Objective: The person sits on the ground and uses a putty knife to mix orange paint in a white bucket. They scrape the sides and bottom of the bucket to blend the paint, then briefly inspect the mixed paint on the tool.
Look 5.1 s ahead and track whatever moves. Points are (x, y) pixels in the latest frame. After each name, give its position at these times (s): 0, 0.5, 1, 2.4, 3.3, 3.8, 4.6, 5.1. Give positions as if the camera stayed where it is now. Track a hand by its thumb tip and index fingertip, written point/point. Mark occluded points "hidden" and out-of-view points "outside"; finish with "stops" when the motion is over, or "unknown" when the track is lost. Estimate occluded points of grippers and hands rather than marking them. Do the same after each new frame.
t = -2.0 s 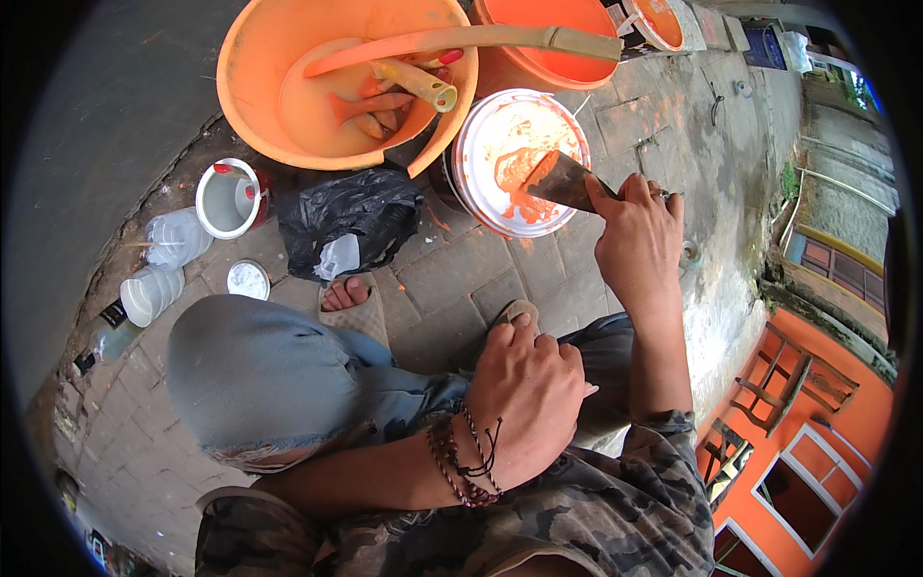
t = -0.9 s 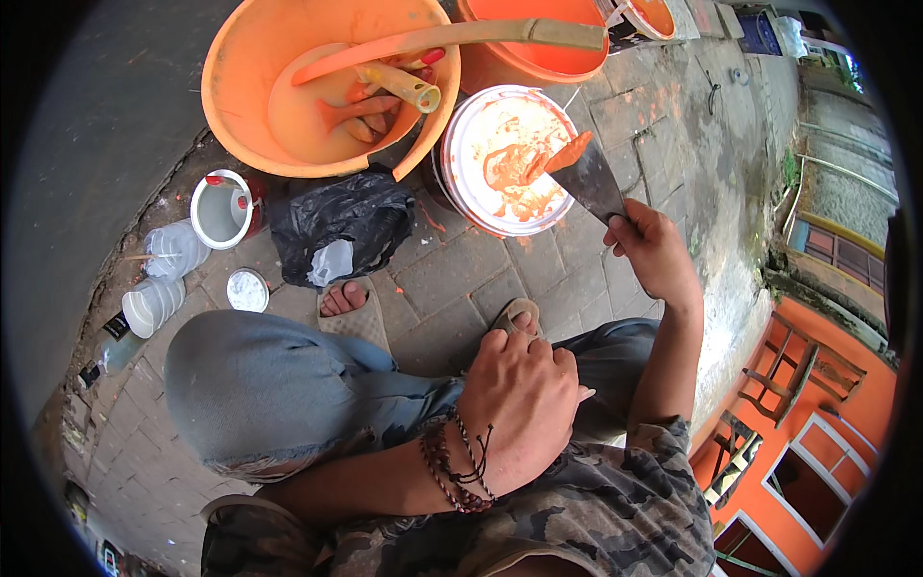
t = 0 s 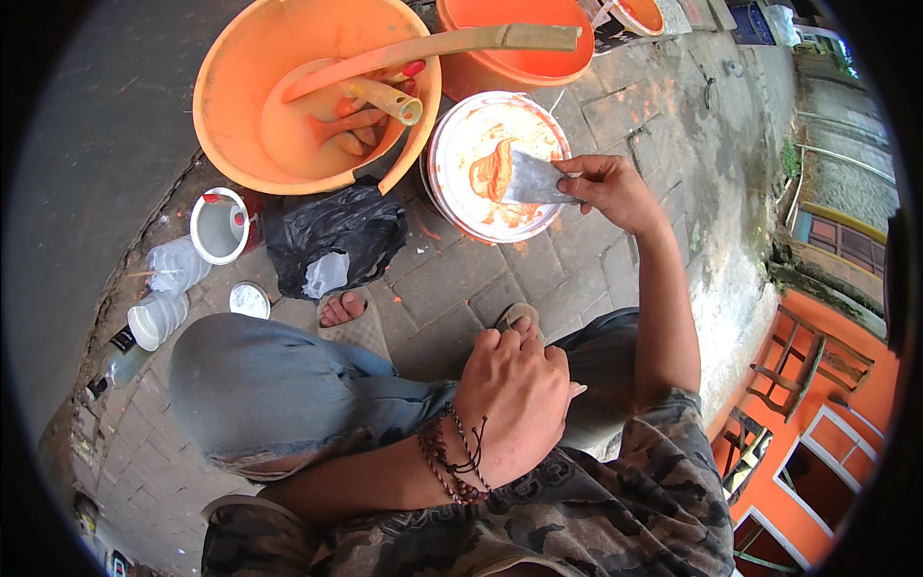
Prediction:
metal putty knife: (539, 180) (563, 198) (570, 201) (540, 183) (566, 190) (551, 189) (560, 197) (614, 213)
left hand: (573, 384)/(542, 374) (586, 389)/(552, 382) (600, 388)/(568, 374) (597, 378)/(567, 364) (603, 376)/(577, 333) (604, 376)/(574, 367) (603, 388)/(571, 373) (604, 385)/(571, 371)
right hand: (565, 184)/(555, 170) (578, 204)/(561, 186) (583, 207)/(558, 193) (566, 195)/(561, 174) (579, 204)/(560, 187) (572, 200)/(569, 180) (578, 209)/(562, 189) (613, 227)/(572, 205)

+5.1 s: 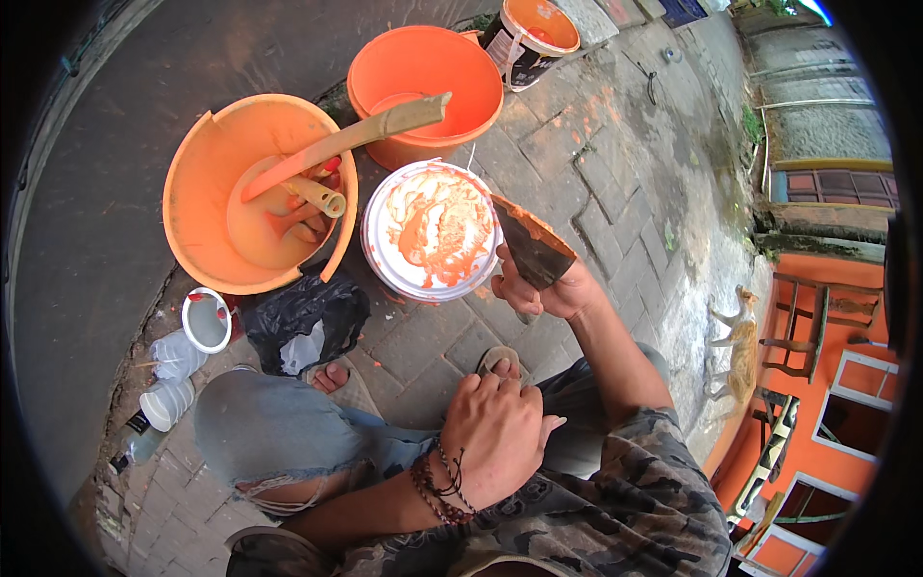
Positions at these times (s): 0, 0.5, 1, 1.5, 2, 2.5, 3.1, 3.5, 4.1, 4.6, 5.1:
metal putty knife: (534, 252) (486, 235) (506, 244) (598, 274) (701, 253) hidden hidden hidden hidden hidden hidden
left hand: (556, 415)/(522, 407) (556, 420)/(526, 415) (553, 416)/(519, 406) (538, 407)/(506, 408) (520, 463)/(488, 462) unknown
right hand: (535, 266)/(492, 255) (511, 247)/(503, 227) (532, 252)/(527, 233) (595, 275)/(568, 249) (696, 258)/(681, 236) unknown

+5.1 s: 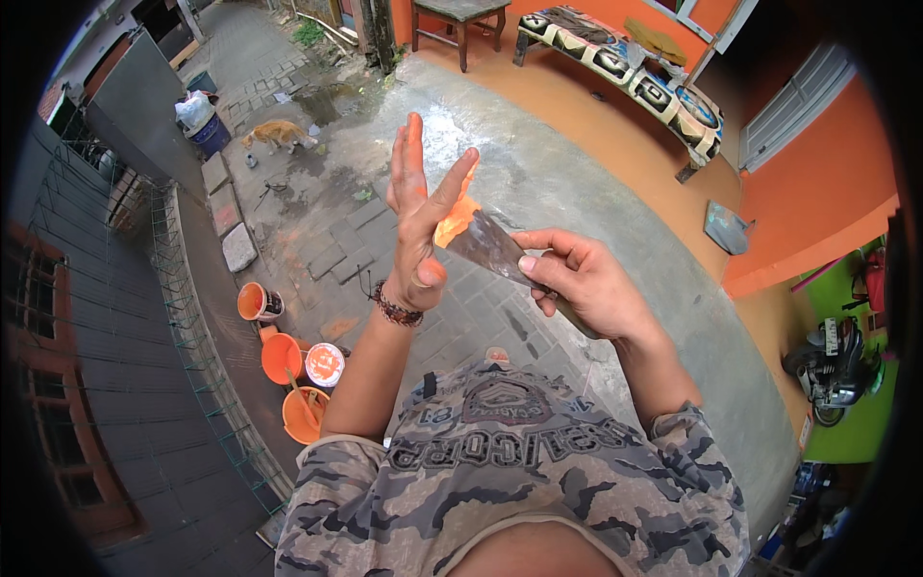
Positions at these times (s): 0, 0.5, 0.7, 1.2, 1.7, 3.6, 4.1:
metal putty knife: (493, 248) (496, 280) (504, 280) (532, 255) (485, 251) (471, 266) (462, 242)
left hand: (423, 288)/(472, 151) (419, 357)/(456, 206) (433, 364)/(457, 218) (466, 312)/(465, 209) (454, 276)/(436, 182) (324, 222)/(421, 184) (327, 264)/(406, 180)
right hand: (519, 263)/(505, 247) (522, 291)/(507, 274) (535, 290)/(521, 276) (562, 271)/(550, 254) (511, 261)/(502, 251) (496, 278)/(492, 268) (489, 250)/(484, 240)

